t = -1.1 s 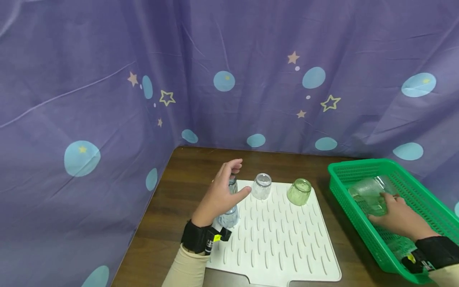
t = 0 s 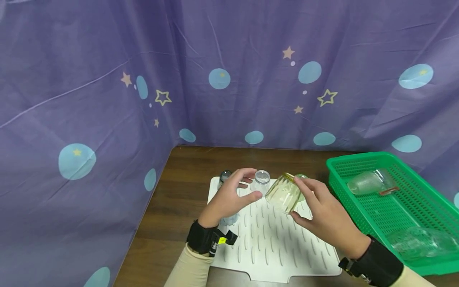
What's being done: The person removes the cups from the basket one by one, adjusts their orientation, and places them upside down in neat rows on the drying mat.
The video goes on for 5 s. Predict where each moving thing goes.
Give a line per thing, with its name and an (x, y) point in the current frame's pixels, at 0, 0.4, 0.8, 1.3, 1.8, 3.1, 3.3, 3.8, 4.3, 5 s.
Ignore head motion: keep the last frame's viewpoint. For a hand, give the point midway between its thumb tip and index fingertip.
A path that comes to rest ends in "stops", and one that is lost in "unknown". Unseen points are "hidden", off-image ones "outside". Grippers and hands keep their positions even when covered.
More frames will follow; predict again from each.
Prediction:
yellow ribbed glass: (284, 193) (268, 196) (261, 198) (260, 209) (261, 211) stops
left hand: (263, 183) (269, 191) (264, 198) (261, 207) (242, 185) (235, 170) (242, 174) (251, 181) stops
right hand: (300, 196) (284, 199) (280, 192) (271, 202) (269, 205) (318, 174) (341, 167) (366, 178) (360, 183) (362, 188)

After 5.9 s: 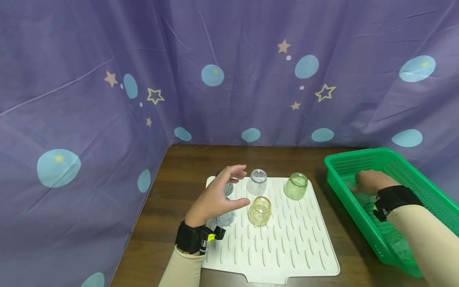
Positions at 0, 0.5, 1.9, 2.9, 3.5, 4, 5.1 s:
frosted pale green glass: (361, 189) (364, 190) (368, 191) (293, 234) (305, 233) (310, 220) (311, 220)
left hand: (252, 185) (252, 186) (276, 205) (295, 233) (291, 240) (255, 213) (224, 177)
right hand: (360, 193) (359, 191) (374, 186) (303, 225) (308, 222) (312, 211) (315, 205)

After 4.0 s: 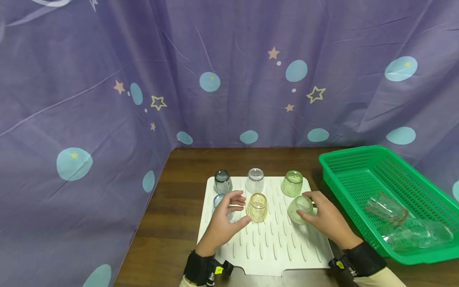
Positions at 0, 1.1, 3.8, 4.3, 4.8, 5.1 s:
pink ribbed glass: (387, 209) (387, 209) hidden hidden (367, 195) (363, 195)
left hand: (250, 206) (221, 172) (213, 160) (215, 159) stops

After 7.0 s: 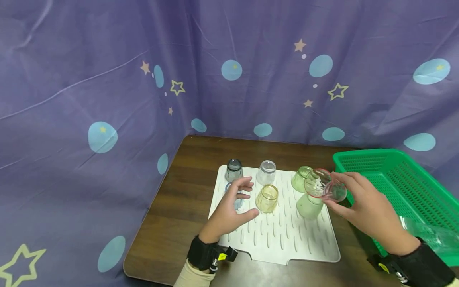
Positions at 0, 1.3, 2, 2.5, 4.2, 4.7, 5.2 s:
pink ribbed glass: (325, 185) (262, 208) (237, 220) (230, 223) stops
tall transparent green glass: (416, 232) (416, 232) (416, 232) (416, 232) (416, 232) (400, 229) (388, 213)
left hand: (259, 195) (259, 205) (226, 182) (228, 174) (217, 147) stops
right hand: (333, 189) (280, 209) (248, 220) (231, 222) unknown

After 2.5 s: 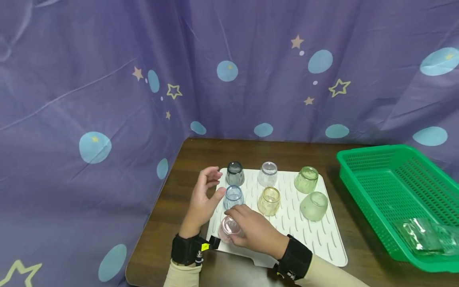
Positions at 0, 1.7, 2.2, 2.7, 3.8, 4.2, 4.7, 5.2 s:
tall transparent green glass: (417, 236) (417, 236) (404, 228) (392, 210) (389, 201) (387, 199) (378, 193) (376, 192)
left hand: (225, 178) (213, 151) (213, 150) (213, 149) (220, 152) stops

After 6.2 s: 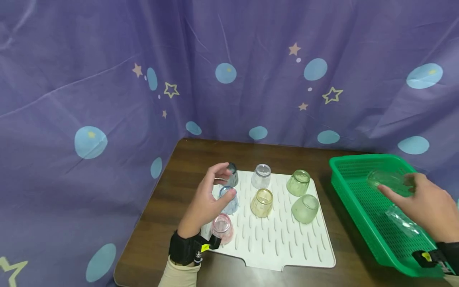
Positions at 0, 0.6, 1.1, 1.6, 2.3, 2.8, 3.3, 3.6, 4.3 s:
tall transparent green glass: (389, 183) (358, 179) (301, 212) (275, 224) (267, 226) (264, 230) stops
left hand: (236, 178) (257, 191) (285, 212) (282, 224) (267, 218) (223, 162) (214, 149) stops
right hand: (402, 184) (368, 181) (311, 211) (287, 222) (271, 225) (266, 227) (266, 231) stops

